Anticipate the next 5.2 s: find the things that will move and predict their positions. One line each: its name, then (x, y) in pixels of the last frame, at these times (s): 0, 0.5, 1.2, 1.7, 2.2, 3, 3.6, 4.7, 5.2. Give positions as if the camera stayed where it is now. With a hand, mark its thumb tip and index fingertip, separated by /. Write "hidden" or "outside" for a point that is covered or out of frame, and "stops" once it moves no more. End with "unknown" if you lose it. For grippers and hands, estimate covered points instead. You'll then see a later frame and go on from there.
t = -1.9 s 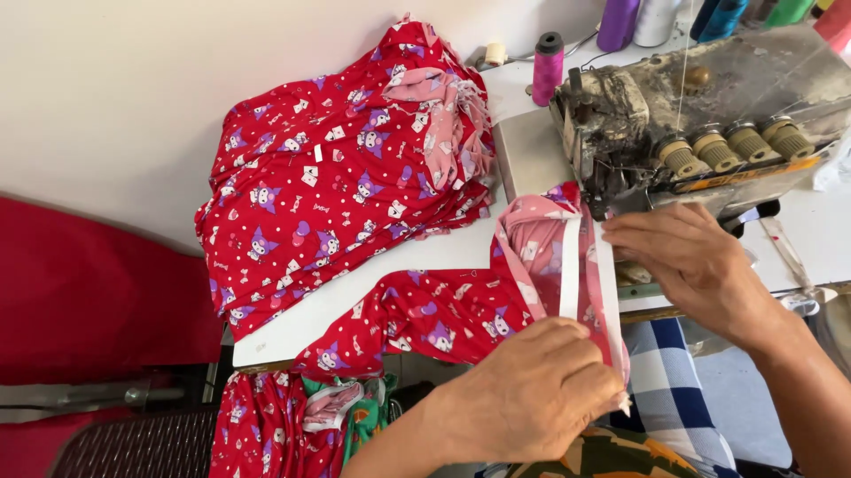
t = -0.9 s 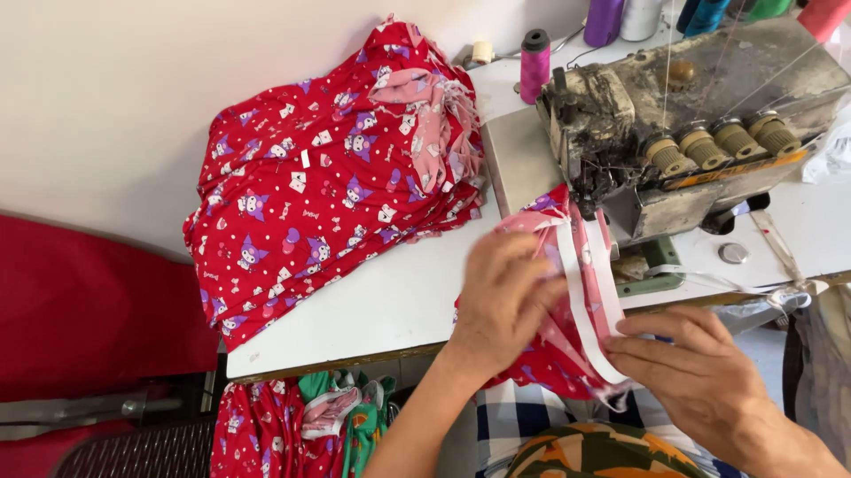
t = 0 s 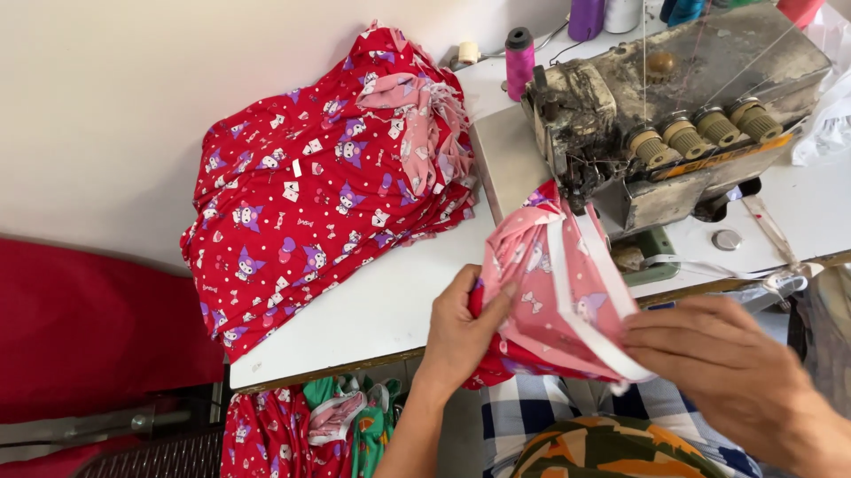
red cartoon-print garment: (539, 299) (541, 298) (519, 266) (497, 254) (478, 242) (477, 242) (509, 269) (470, 246) (489, 299)
white elastic strip: (585, 292) (590, 287) (569, 260) (534, 247) (543, 257) (545, 231) (532, 240) (536, 216) (559, 238)
left hand: (513, 289)/(510, 286) (513, 284)/(506, 280) (477, 218)/(473, 225) (465, 192)/(439, 152) (580, 323)/(564, 256) (575, 275)/(569, 266) (483, 336)/(470, 329) (477, 281)/(483, 282) (559, 408)/(589, 414)
right hand: (670, 373)/(625, 354) (675, 354)/(625, 348) (644, 300)/(604, 293) (594, 267)/(580, 263) (589, 271)/(577, 265) (593, 257)/(582, 255) (593, 262)/(580, 248) (590, 258)/(583, 244) (598, 304)/(588, 332)

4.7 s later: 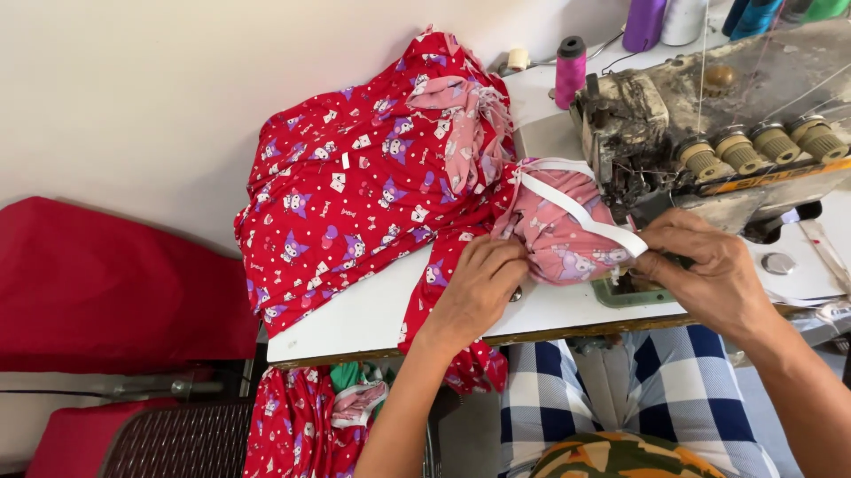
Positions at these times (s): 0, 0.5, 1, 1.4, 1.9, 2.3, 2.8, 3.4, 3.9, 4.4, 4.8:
red cartoon-print garment: (512, 239) (526, 289) (522, 282) (535, 280) (533, 277) (527, 273) (522, 263) (550, 274) (530, 302) (517, 309) (525, 311)
white elastic strip: (578, 215) (600, 236) (612, 224) (649, 254) (644, 274) (632, 262) (624, 242) (589, 244) (554, 254) (538, 254) (547, 271)
left hand: (516, 272)/(522, 273) (587, 397)/(617, 403) (662, 261)/(652, 258) (664, 296)/(663, 284) (655, 348)/(664, 344) (650, 323)/(651, 316) (632, 272)/(636, 273) (576, 267)/(569, 205) (516, 338)/(538, 292) (505, 283)/(497, 278) (510, 313)/(502, 306)
right hand: (629, 259)/(623, 245) (634, 303)/(622, 329) (649, 330)/(652, 318) (656, 330)/(648, 312) (655, 339)/(641, 315) (652, 330)/(643, 308) (644, 302)/(641, 280) (659, 305)/(643, 290) (579, 353)/(598, 308) (603, 380)/(613, 346) (638, 317)/(610, 301)

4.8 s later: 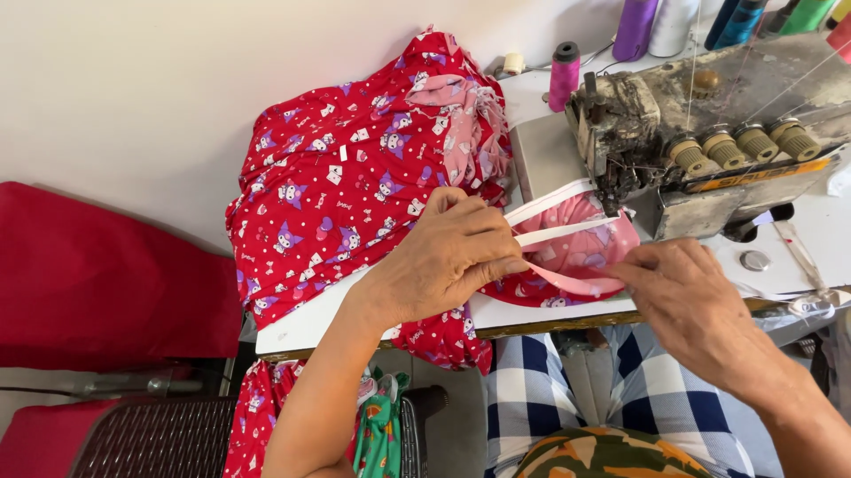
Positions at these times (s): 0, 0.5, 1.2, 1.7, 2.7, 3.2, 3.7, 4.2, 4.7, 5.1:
red cartoon-print garment: (532, 276) (536, 275) (530, 256) (567, 293) (528, 257) (540, 288) (543, 296) (566, 295) (553, 273) (533, 237)
white elastic strip: (558, 230) (558, 232) (617, 256) (628, 263) (582, 230) (621, 306) (628, 289) (633, 271) (622, 248) (593, 230)
left hand: (523, 268)/(514, 265) (531, 270)/(524, 273) (602, 343)/(625, 336) (578, 250)/(604, 237) (557, 244)/(576, 209) (616, 472)/(590, 446) outside/(626, 465) (583, 256)/(595, 238) (549, 225)/(573, 208) (535, 176)/(553, 163)
right hand: (634, 286)/(608, 272) (629, 269)/(616, 265) (656, 312)/(629, 305) (669, 354)/(650, 336) (637, 267)/(623, 259) (641, 263)/(619, 258) (652, 355)/(625, 334) (685, 368)/(662, 357) (668, 335)/(649, 331) (631, 273)/(616, 267)

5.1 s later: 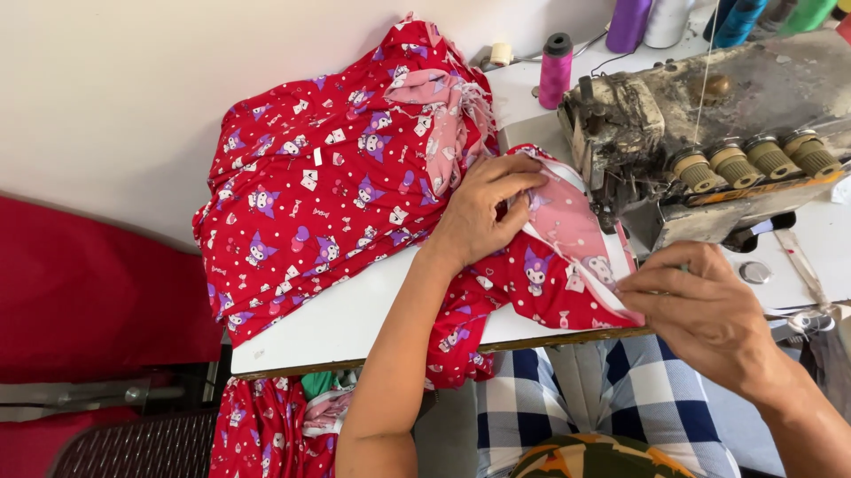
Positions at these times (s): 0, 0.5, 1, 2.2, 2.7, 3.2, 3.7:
red cartoon-print garment: (525, 266) (536, 288) (528, 339) (522, 273) (517, 266) (518, 288) (565, 328)
white elastic strip: (592, 259) (588, 282) (609, 327) (619, 267) (621, 276) (621, 290) (622, 271)
left hand: (526, 195)/(547, 180) (560, 297)/(571, 286) outside (624, 387)/(597, 329) (613, 331)/(593, 312) (622, 359)/(629, 371) (569, 284)/(577, 259)
right hand: (634, 311)/(618, 303) (633, 282)/(617, 279) (636, 308)/(617, 289) (655, 354)/(633, 345) (667, 374)/(646, 382) (663, 344)/(649, 322) (655, 374)/(641, 361)

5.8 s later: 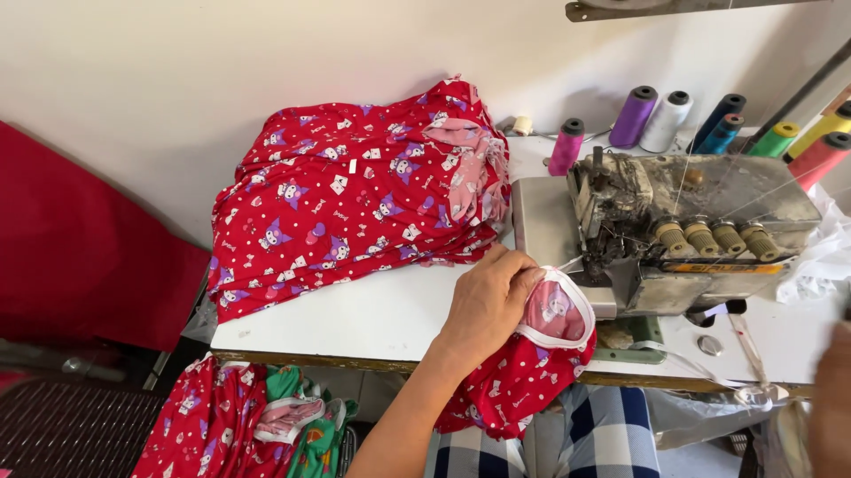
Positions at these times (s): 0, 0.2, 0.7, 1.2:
red cartoon-print garment: (519, 365) (520, 367) (511, 382) outside
white elastic strip: (565, 319) (569, 326) (552, 344) outside
black thread snips: hidden (642, 308) (602, 296) (572, 329)
left hand: (537, 271)/(532, 277) (541, 276)/(537, 279) (525, 288)/(523, 279) (500, 447)/(502, 455)
right hand: (841, 328)/(816, 378) (638, 321)/(661, 302) (598, 312)/(623, 293) (551, 354)/(509, 325)

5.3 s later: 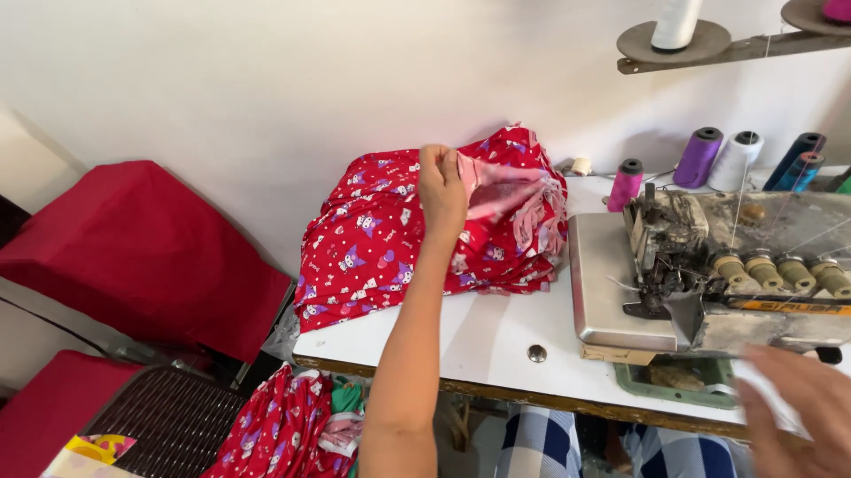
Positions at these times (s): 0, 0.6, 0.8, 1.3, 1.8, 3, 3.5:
red cartoon-print garment: (445, 219) (416, 345) (446, 356) (496, 317) (526, 307) (554, 314) (533, 321)
left hand: (451, 156)/(453, 164) (420, 375)/(409, 331) (417, 269)/(413, 261) (628, 256)/(630, 256) (661, 275)/(659, 266) (663, 288)/(667, 271) (657, 289)/(660, 272)
right hand: (701, 377)/(710, 343) (535, 362)/(511, 357) (566, 422)/(564, 407) (661, 374)/(678, 384) (687, 383)/(684, 311) outside outside

